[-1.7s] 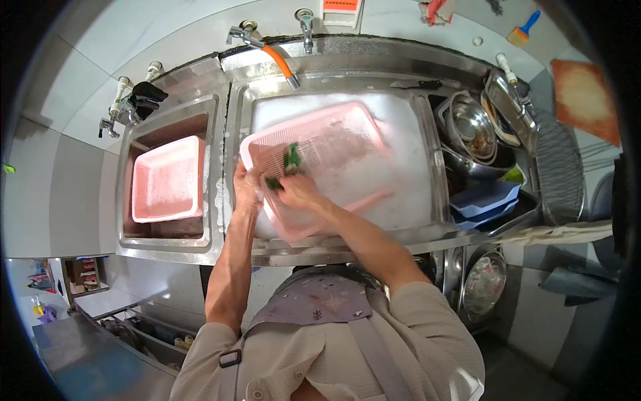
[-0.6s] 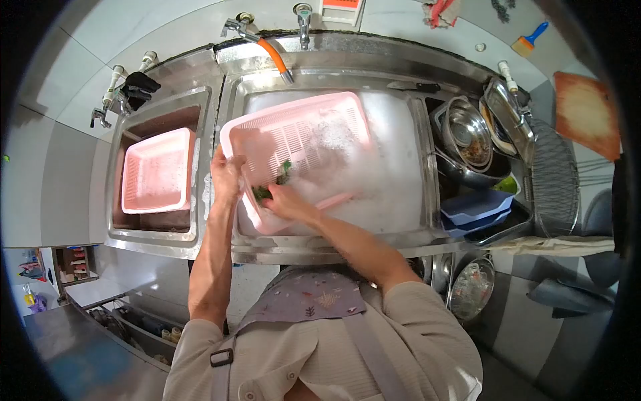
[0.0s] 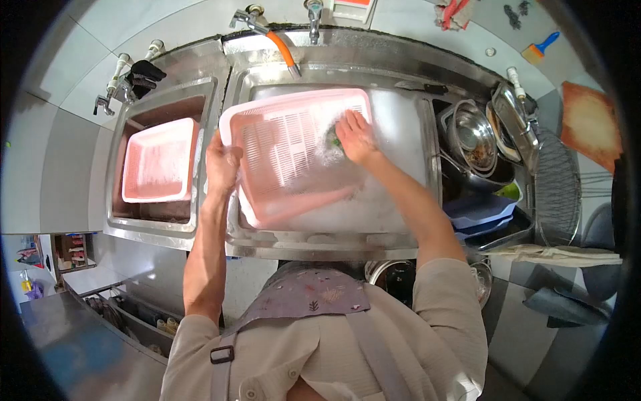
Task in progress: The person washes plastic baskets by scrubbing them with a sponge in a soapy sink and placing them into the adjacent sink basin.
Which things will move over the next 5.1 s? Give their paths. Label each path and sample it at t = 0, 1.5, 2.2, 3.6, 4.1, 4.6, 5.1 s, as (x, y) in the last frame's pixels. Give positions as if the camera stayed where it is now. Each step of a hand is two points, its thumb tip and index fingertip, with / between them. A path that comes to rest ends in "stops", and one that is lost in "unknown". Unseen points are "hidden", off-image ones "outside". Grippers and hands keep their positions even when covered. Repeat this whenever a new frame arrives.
pink slotted plastic basket: (297, 155) (309, 158) (313, 152) (299, 146) (285, 124) (315, 123) (294, 123)
green scouring sponge: (338, 138) (338, 129) (286, 139) (345, 161) (372, 148) (314, 156) (382, 144)
left hand: (237, 152)/(240, 131) (253, 160)/(254, 139) (257, 159)/(255, 138) (241, 146)/(243, 124) (215, 131)/(207, 97) (242, 137)/(234, 111) (220, 134)/(217, 118)
right hand: (346, 142)/(341, 130) (334, 129)/(347, 114) (290, 149)/(288, 124) (346, 162)/(345, 152) (374, 165)/(370, 148) (310, 176)/(308, 160) (379, 148)/(388, 139)

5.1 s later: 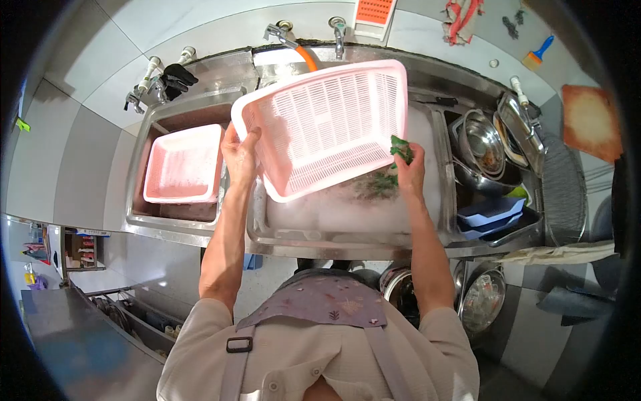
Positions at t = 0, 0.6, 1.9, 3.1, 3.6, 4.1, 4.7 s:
pink slotted plastic basket: (324, 128) (332, 152) (309, 168) (309, 166) (317, 167) (307, 169) (313, 131)
green scouring sponge: (401, 150) (405, 180) (386, 168) (357, 178) (337, 141) (392, 166) hidden
left hand: (257, 132)/(255, 118) (263, 172)/(277, 152) (258, 168)/(269, 171) (264, 171)/(276, 179) (268, 175)/(280, 179) (237, 179)/(248, 181) (240, 150)/(247, 145)
right hand: (398, 154)/(406, 146) (410, 158)/(412, 148) (391, 165)/(395, 163) (325, 171)/(324, 160) (300, 112)/(305, 112) (389, 139)/(389, 136) (399, 126)/(386, 123)

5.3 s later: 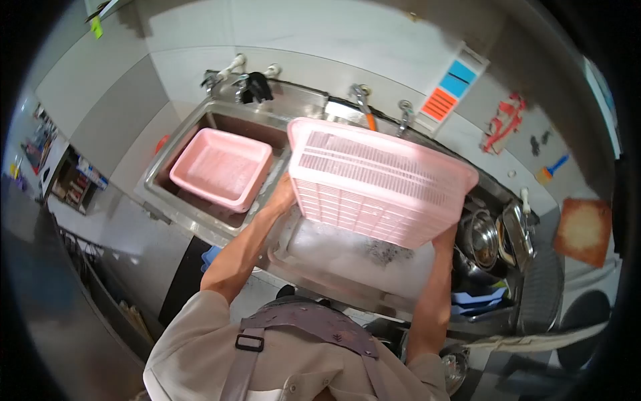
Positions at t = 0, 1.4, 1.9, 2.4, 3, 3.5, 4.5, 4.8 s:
pink slotted plastic basket: (376, 184) (224, 164) stops
pink slotted plastic basket: hidden hidden (380, 233) (369, 223) (369, 228) (373, 223) (373, 201) (380, 209)
green scouring sponge: hidden hidden hidden hidden (388, 208) (397, 220) (374, 221) (378, 193)
left hand: (310, 173)/(309, 161) (327, 228)/(322, 218) (333, 214)/(328, 203) (341, 218)/(340, 209) (335, 232)/(343, 212) (336, 229)/(346, 209) (321, 206)/(333, 185) (325, 209)/(338, 190)
right hand: (439, 206)/(439, 198) (379, 230)/(391, 215) (358, 250)/(356, 250) (369, 233)/(372, 228) (397, 213)/(399, 201) (375, 225)/(381, 219) (387, 219)/(389, 212) (370, 181)/(371, 174)

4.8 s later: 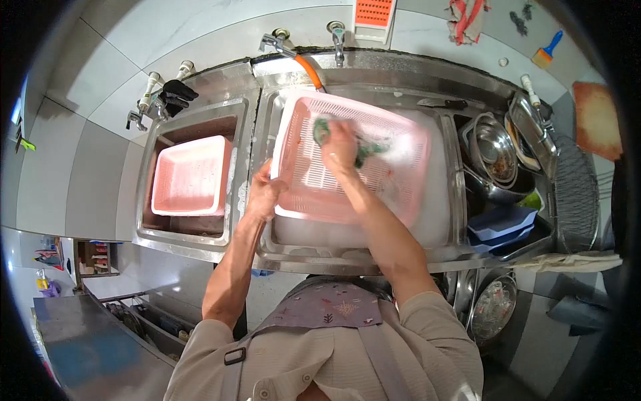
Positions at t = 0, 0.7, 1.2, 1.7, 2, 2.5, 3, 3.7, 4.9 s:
pink slotted plastic basket: (349, 160) (341, 150) (341, 150) (347, 145) (337, 148) (329, 136) (358, 164) (372, 159) (369, 164)
green scouring sponge: (343, 140) (368, 153) (350, 169) (316, 167) (340, 173) (398, 174) (402, 185) (410, 211) (423, 206)
left hand: (284, 188)/(290, 161) (278, 178)/(281, 155) (276, 183)/(282, 162) (284, 177)/(285, 148) (274, 185)/(274, 152) (260, 186)/(256, 159) (302, 190)/(291, 176) (350, 186)/(352, 190) (327, 198)/(330, 199)
right hand: (327, 131)/(326, 122) (369, 156)/(364, 151) (352, 174)/(345, 167) (309, 176)/(314, 166) (347, 180)/(345, 173) (392, 163)/(399, 156) (410, 186)/(414, 186) (412, 178)/(420, 166) (412, 171)/(423, 166)

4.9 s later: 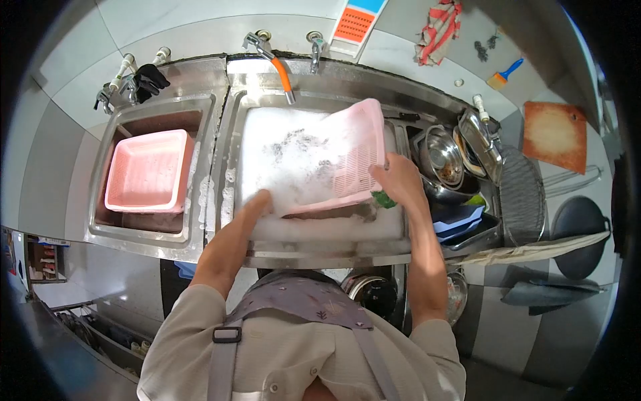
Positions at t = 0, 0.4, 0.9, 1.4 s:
pink slotted plastic basket: (330, 163) (324, 169) (343, 164) (336, 131)
green scouring sponge: (384, 198) (366, 221) (386, 205) (394, 219)
left hand: (286, 196)/(287, 198) (265, 196)/(264, 196) (275, 198)/(276, 200) (304, 200)/(307, 202)
right hand: (375, 167)/(383, 164) (369, 193)/(375, 194) (386, 176)/(393, 172) (403, 163)/(417, 159)

